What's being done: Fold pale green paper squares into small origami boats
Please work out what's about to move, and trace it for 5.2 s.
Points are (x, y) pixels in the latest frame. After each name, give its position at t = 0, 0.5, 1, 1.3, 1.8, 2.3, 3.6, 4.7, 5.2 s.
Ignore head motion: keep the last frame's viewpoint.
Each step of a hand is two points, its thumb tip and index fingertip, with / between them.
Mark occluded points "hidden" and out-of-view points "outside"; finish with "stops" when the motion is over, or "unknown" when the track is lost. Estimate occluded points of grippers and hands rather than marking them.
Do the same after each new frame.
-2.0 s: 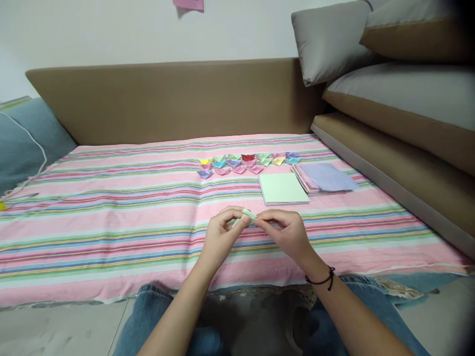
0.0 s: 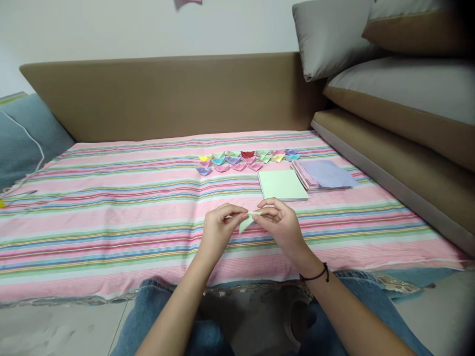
left hand: (248, 215)/(249, 214) (246, 212)/(246, 211) (249, 213)/(247, 212) (250, 216)/(246, 210) (247, 214)/(233, 200) (245, 212)/(230, 203) (253, 220)/(243, 221) (242, 213)/(241, 216) (239, 212)/(238, 215)
right hand: (254, 216)/(259, 208) (255, 211)/(254, 214) (256, 210)/(257, 216) (258, 209)/(257, 215) (252, 214)/(252, 222) (249, 217)/(251, 223) (255, 214)/(256, 218) (259, 214)/(259, 217) (261, 213)/(261, 215)

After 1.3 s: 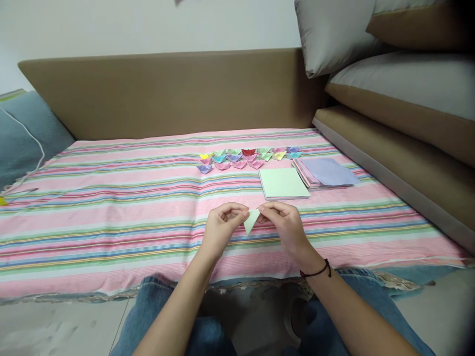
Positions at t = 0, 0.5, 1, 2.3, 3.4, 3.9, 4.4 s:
left hand: (251, 213)/(247, 207) (248, 212)/(234, 198) (246, 210)/(231, 200) (254, 218)/(244, 218) (243, 210)/(242, 213) (240, 210)/(239, 213) (244, 212)/(243, 215)
right hand: (259, 207)/(258, 213) (253, 212)/(253, 220) (250, 214)/(252, 221) (255, 211)/(257, 215) (260, 211)/(260, 214) (262, 210)/(262, 212) (256, 215)/(255, 215)

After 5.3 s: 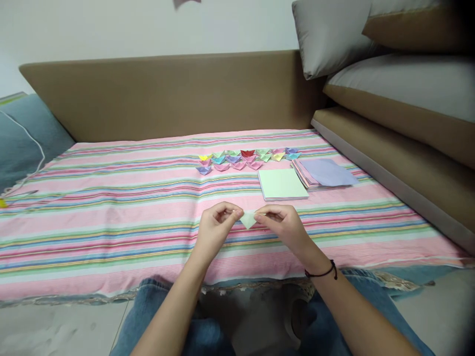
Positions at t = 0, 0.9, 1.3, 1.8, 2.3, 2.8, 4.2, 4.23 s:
pale green folded origami paper: (248, 220) (251, 214) (252, 214) (251, 212) (249, 209) (259, 211) (247, 217) (247, 217)
left hand: (246, 212)/(243, 210) (250, 214)/(249, 209) (251, 216)/(248, 204) (247, 213)/(249, 205) (253, 217)/(243, 206) (252, 212)/(248, 206) (252, 222)/(245, 221) (251, 222)/(245, 221)
right hand: (254, 216)/(253, 220) (256, 213)/(252, 214) (256, 213)/(252, 205) (261, 212)/(252, 208) (255, 214)/(254, 202) (261, 208)/(265, 210) (253, 218)/(252, 221) (253, 219)/(252, 221)

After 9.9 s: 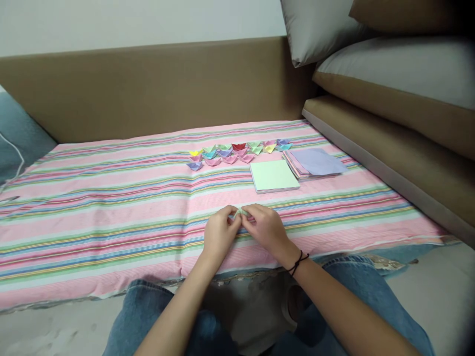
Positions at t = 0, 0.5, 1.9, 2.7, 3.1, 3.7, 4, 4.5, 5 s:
pale green folded origami paper: (239, 213) (241, 214) (240, 218) (240, 222) (243, 229) stops
left hand: (239, 216)/(241, 216) (239, 216)/(242, 216) (229, 222)/(237, 222) (235, 227)/(235, 229) (235, 234)/(237, 232) (234, 234)/(238, 225) (235, 234)/(241, 233) (241, 241)/(247, 237) (241, 234)/(246, 235)
right hand: (245, 215)/(241, 215) (245, 216)/(238, 214) (252, 218)/(249, 217) (248, 219)/(244, 221) (252, 229)/(250, 231) (254, 228)/(244, 224) (255, 228)/(250, 228) (253, 228)/(248, 230) (252, 232)/(244, 232)

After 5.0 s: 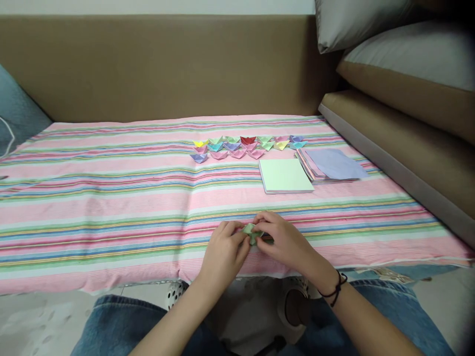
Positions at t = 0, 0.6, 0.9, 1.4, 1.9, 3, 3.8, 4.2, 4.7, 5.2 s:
pale green folded origami paper: (251, 232) (252, 230) (254, 232) (249, 232) (249, 232) (250, 234) (242, 221) (245, 223) stops
left hand: (248, 239)/(253, 240) (248, 235)/(253, 233) (247, 235)/(253, 235) (246, 239)/(251, 229) (242, 249)/(248, 238) (247, 241)/(250, 225) (249, 232)/(243, 221) (247, 233)/(242, 226) (244, 231)/(244, 231) (246, 232)/(244, 231)
right hand: (260, 236)/(251, 236) (257, 237)/(251, 237) (262, 237)/(254, 237) (256, 233)/(255, 238) (256, 231)/(256, 241) (255, 228)/(253, 238) (250, 227)/(254, 240) (256, 224)/(248, 229) stops

